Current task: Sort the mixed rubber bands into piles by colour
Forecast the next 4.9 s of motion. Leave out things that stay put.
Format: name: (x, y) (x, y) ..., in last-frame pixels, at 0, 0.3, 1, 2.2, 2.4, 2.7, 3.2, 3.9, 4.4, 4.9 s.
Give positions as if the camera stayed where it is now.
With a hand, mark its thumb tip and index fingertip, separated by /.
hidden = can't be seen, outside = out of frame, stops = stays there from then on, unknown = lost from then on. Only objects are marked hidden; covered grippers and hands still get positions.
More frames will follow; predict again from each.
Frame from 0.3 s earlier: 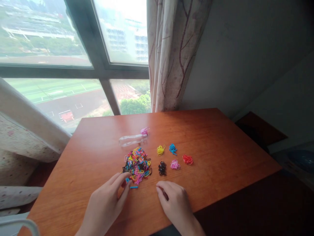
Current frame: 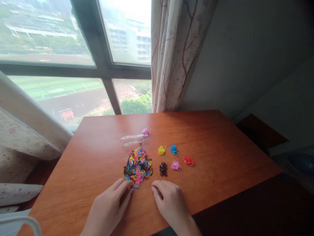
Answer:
blue rubber band: (136, 187) (140, 188) (174, 148) hidden hidden hidden hidden hidden hidden hidden
red rubber band: hidden hidden hidden hidden hidden hidden hidden (140, 188) (144, 187) (187, 162)
left hand: (129, 189)/(134, 188) (135, 188)/(139, 189) (171, 152)/(170, 153) (118, 176)/(118, 177) (125, 178)/(126, 178) (129, 181)/(131, 180) (128, 186)/(132, 183) (136, 191)/(141, 179) (139, 189)/(143, 186) (138, 187)/(142, 185)
right hand: (156, 187)/(153, 191) (155, 187)/(151, 192) (156, 188)/(151, 191) (154, 184)/(150, 180) (152, 182)/(148, 178) (151, 181)/(147, 178) (149, 181)/(147, 185) (148, 187)/(145, 193) (151, 191)/(148, 197) (190, 164)/(190, 166)

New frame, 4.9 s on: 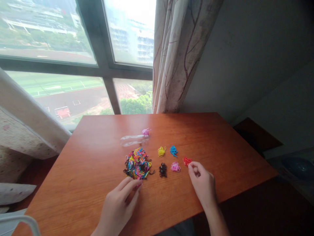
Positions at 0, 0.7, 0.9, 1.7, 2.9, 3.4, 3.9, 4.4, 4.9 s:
pink rubber band: (140, 186) (173, 170) (178, 167) hidden hidden hidden hidden hidden hidden
black rubber band: (152, 172) (152, 172) (152, 172) (152, 172) (161, 172) (161, 169) hidden hidden hidden
left hand: (138, 188)/(142, 186) (168, 173)/(172, 176) (177, 167)/(178, 171) (148, 170)/(151, 170) (129, 186)/(132, 184) (129, 186)/(132, 184) (130, 186)/(133, 184) (130, 187)/(133, 183) (129, 192)/(137, 185)
right hand: (190, 166)/(189, 168) (188, 170)/(185, 171) (187, 171)/(184, 171) (174, 178)/(169, 178) (164, 176)/(161, 180) (164, 174)/(160, 176) (140, 187)/(140, 186) (144, 183)/(140, 186) (141, 188)/(136, 190)

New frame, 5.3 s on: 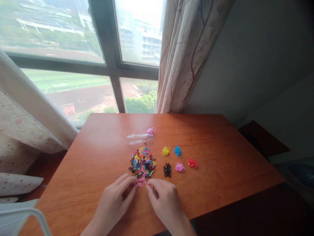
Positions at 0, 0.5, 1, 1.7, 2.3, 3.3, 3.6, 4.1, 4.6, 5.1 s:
pink rubber band: (144, 182) (182, 168) (182, 169) hidden hidden hidden hidden hidden hidden hidden
pink rubber band: (139, 184) (140, 184) (145, 183) (180, 165) hidden hidden hidden hidden hidden hidden
red rubber band: hidden hidden hidden hidden hidden (141, 181) (140, 183) (147, 187) (153, 185) (193, 164)
left hand: (135, 186)/(139, 184) (136, 185)/(139, 184) (141, 184)/(144, 183) (176, 166)/(177, 166) (148, 167)/(149, 165) (139, 184)/(141, 184) (137, 186)/(140, 187) (142, 190)/(147, 192) (146, 192)/(151, 189) (137, 186)/(143, 182)
right hand: (150, 185)/(146, 189) (185, 169)/(183, 170) (186, 172)/(183, 170) (185, 178)/(179, 175) (182, 180)/(175, 178) (160, 188)/(154, 189) (159, 188)/(153, 189) (152, 193)/(148, 190) (159, 187)/(155, 185) (197, 165)/(196, 164)

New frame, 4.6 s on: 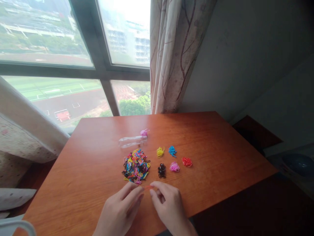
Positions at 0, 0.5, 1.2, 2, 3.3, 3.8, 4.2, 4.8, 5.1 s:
red rubber band: (147, 188) (188, 163) hidden hidden hidden hidden hidden hidden hidden
yellow rubber band: hidden hidden hidden hidden hidden (146, 175) (144, 183) (146, 182) (156, 165)
left hand: (139, 196)/(145, 192) (130, 191)/(137, 186) (128, 185)/(131, 181) (127, 185)/(129, 185) (150, 155)/(150, 157) (128, 188)/(131, 185) stops
right hand: (153, 190)/(150, 188) (191, 164)/(191, 163) (165, 176)/(162, 175) (154, 186)/(149, 189) (155, 187)/(149, 186) (151, 182)/(148, 174) (150, 182)/(147, 184) (151, 181)/(149, 185) (160, 164)/(159, 167)

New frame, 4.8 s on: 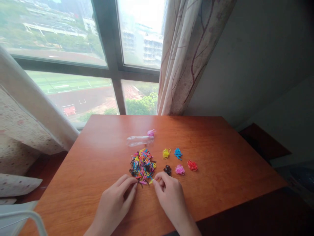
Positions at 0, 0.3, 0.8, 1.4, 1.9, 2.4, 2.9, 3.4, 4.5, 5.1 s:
yellow rubber band: (152, 182) (162, 165) (168, 152) hidden hidden hidden hidden hidden hidden hidden
blue rubber band: hidden hidden (152, 179) (151, 179) (157, 176) (181, 156) (181, 157) (181, 159) hidden hidden
right hand: (156, 181)/(154, 185) (167, 164)/(165, 167) (171, 150)/(169, 152) (155, 183)/(153, 182) (162, 179)/(159, 181) (185, 158)/(182, 158) (186, 156)/(182, 153) (186, 160)/(183, 163) (159, 187)/(152, 188) (157, 191)/(151, 193)

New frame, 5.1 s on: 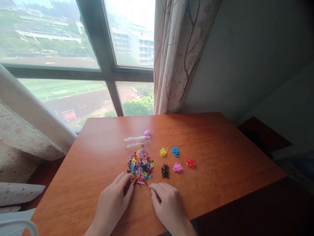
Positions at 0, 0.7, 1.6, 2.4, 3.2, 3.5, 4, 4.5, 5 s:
red rubber band: (135, 180) (190, 162) hidden hidden hidden hidden hidden hidden hidden
blue rubber band: (150, 176) (150, 176) (150, 176) hidden (148, 179) (147, 179) (153, 178) (179, 154) (177, 154)
left hand: (133, 182)/(135, 181) (184, 162)/(184, 164) (135, 168)/(138, 163) (128, 177)/(130, 174) (131, 182)/(135, 178) (131, 182)/(135, 178) (131, 182)/(136, 176) stops
right hand: (156, 190)/(149, 193) (159, 193)/(154, 197) (155, 188)/(150, 180) (144, 183)/(140, 173) (153, 181)/(150, 178) (152, 181)/(148, 178) (159, 178)/(157, 181) (183, 155)/(182, 156) (183, 156)/(181, 157)

